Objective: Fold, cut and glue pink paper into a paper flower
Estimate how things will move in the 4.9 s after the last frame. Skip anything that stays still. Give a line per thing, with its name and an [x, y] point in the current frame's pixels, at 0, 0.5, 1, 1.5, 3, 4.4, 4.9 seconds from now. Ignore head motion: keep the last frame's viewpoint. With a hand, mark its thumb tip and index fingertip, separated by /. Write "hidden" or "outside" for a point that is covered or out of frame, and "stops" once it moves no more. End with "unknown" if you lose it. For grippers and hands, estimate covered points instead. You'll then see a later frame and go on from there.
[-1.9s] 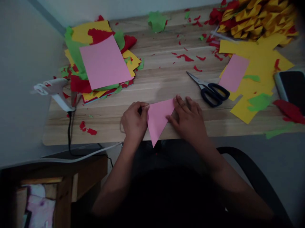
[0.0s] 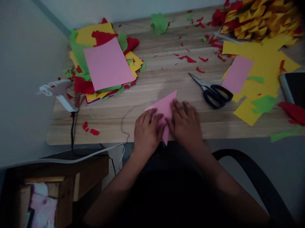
folded pink paper square: [164, 111] [162, 121] [165, 122] [166, 124] [168, 116] [167, 110] [168, 108]
left hand: [164, 124]/[163, 117] [161, 131]/[160, 121] [161, 114]/[156, 99] [167, 108]/[167, 108] [158, 104]/[158, 106] [159, 96]/[159, 99] [158, 96]/[158, 100]
right hand: [168, 118]/[169, 103] [167, 117]/[168, 106] [168, 121]/[173, 110] [168, 110]/[170, 113] [169, 140]/[173, 119] [177, 114]/[174, 104] [161, 138]/[163, 118]

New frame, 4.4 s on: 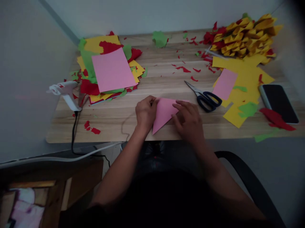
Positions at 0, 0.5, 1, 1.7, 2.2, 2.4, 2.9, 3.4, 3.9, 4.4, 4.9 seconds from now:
folded pink paper square: [165, 111] [166, 110] [165, 110] [167, 112] [167, 123] [167, 118] [171, 104] [165, 105] [164, 106] [161, 111] [162, 113]
left hand: [158, 99]/[158, 102] [158, 99]/[157, 103] [158, 100]/[158, 102] [157, 100]/[157, 102] [169, 107]/[168, 109] [168, 104]/[166, 105] [164, 107]/[159, 102] [167, 109]/[164, 112] [156, 102]/[157, 102] [142, 98]/[146, 101] [131, 102]/[136, 105]
right hand: [174, 115]/[172, 106] [160, 137]/[161, 119] [161, 128]/[165, 110] [157, 148]/[148, 134] [174, 111]/[177, 104] [168, 109]/[177, 112] [179, 97]/[184, 102] [170, 98]/[169, 99] [168, 98]/[166, 97] [168, 100]/[167, 99] [168, 101]/[166, 100]

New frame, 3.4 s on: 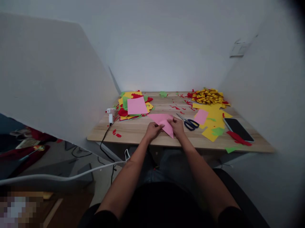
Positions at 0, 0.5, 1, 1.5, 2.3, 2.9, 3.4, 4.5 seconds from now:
folded pink paper square: [164, 122] [164, 124] [162, 127] [162, 128] [161, 126] [166, 122] [158, 119] [154, 127]
left hand: [165, 124]/[164, 127] [159, 120]/[160, 122] [152, 117]/[153, 120] [146, 117]/[148, 120] [151, 118]/[146, 115] unknown
right hand: [167, 118]/[167, 120] [166, 119]/[165, 119] [166, 120]/[166, 121] [166, 120]/[165, 121] [166, 121]/[165, 122] [166, 120]/[166, 123] [167, 119]/[169, 124] [168, 126]/[163, 126]

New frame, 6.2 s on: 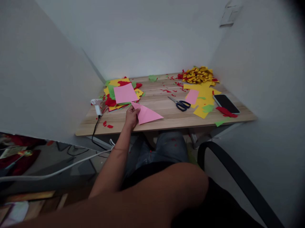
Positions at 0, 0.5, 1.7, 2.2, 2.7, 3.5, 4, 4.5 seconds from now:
folded pink paper square: [146, 114] [138, 111] [150, 118] [150, 115] [154, 113] stops
left hand: [141, 109]/[138, 106] [140, 106]/[140, 106] [138, 104]/[138, 101] [145, 122]/[146, 114] [153, 122]/[156, 116] [151, 121]/[150, 120] [151, 121]/[153, 119] [151, 121]/[153, 118]

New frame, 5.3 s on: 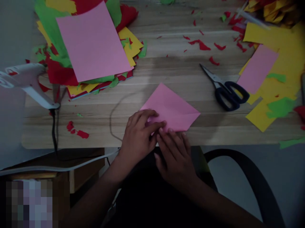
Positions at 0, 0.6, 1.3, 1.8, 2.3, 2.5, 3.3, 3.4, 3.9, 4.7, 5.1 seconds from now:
folded pink paper square: [168, 111] [168, 112] [168, 107] [168, 105] [168, 106] [169, 106] [172, 104] [171, 105] [172, 107] [166, 104] [165, 103]
left hand: [158, 130]/[165, 124] [156, 131]/[164, 123] [145, 144]/[156, 124] [150, 144]/[158, 125] [155, 144]/[158, 126] [148, 137]/[150, 123] [154, 142]/[159, 125] [153, 142]/[159, 125] [141, 142]/[150, 122] [142, 148]/[153, 125] [142, 148]/[151, 127]
right hand: [160, 152]/[156, 137] [176, 148]/[175, 133] [169, 145]/[165, 131] [169, 144]/[165, 129] [170, 143]/[165, 130] [170, 144]/[165, 129] [170, 140]/[163, 125] [162, 144]/[157, 127] [178, 145]/[171, 133] [161, 140]/[159, 126] [170, 139]/[167, 127]

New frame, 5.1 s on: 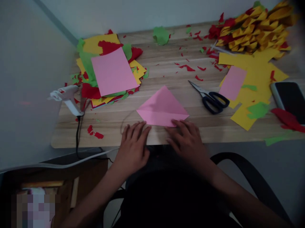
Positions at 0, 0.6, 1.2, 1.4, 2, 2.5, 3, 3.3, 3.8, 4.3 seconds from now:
left hand: [146, 147]/[153, 128] [160, 144]/[163, 127] [160, 145]/[164, 128] [162, 146]/[168, 131] [164, 143]/[146, 112] [166, 147]/[147, 113] [170, 148]/[146, 116] [155, 134]/[150, 123] [143, 131]/[135, 116] [141, 131]/[134, 116]

